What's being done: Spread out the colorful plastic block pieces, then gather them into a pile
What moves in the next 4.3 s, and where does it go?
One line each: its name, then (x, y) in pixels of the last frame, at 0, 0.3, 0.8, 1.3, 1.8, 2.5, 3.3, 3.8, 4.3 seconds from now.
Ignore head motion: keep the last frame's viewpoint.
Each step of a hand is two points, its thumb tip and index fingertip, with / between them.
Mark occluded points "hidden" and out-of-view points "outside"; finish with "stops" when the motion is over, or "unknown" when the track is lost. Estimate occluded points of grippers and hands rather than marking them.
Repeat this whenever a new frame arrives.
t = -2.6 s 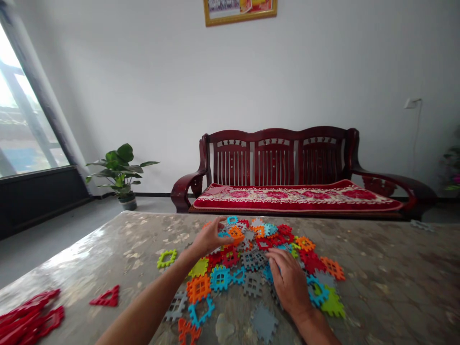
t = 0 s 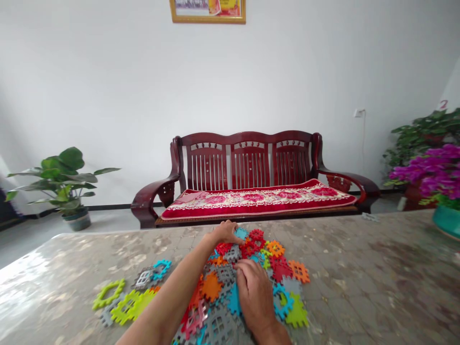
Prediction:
pile of colorful plastic block pieces: (221, 286) (221, 291) (215, 301) (212, 301) (214, 307) (219, 302) (227, 291) (227, 294) (233, 282)
left hand: (243, 246)/(238, 233) (232, 247)/(233, 239) (146, 258)/(152, 253) (134, 282)/(137, 274) (158, 249)/(168, 245) outside (152, 343)/(159, 308) (189, 288)/(196, 270) outside/(150, 339)
right hand: (242, 269)/(234, 268) (243, 268)/(235, 268) (248, 267)/(240, 268) (247, 270)/(240, 273) (244, 268)/(237, 270) (248, 266)/(241, 268) (246, 268)/(238, 269) (247, 268)/(240, 268) (295, 255)/(297, 248)

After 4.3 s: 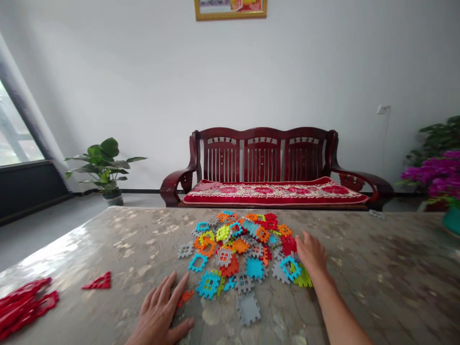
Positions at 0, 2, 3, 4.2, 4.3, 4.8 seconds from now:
pile of colorful plastic block pieces: (244, 255) (239, 250) (237, 252) (238, 254) (238, 253) (234, 257)
left hand: (186, 317)/(187, 279) (224, 271)/(232, 246) (234, 278)/(229, 290) (195, 247)/(192, 238) (199, 248)/(197, 238) (200, 249)/(203, 232)
right hand: (299, 237)/(301, 232) (273, 212)/(268, 215) (265, 224)/(265, 213) (287, 237)/(286, 233) (278, 238)/(276, 232) (262, 231)/(261, 226)

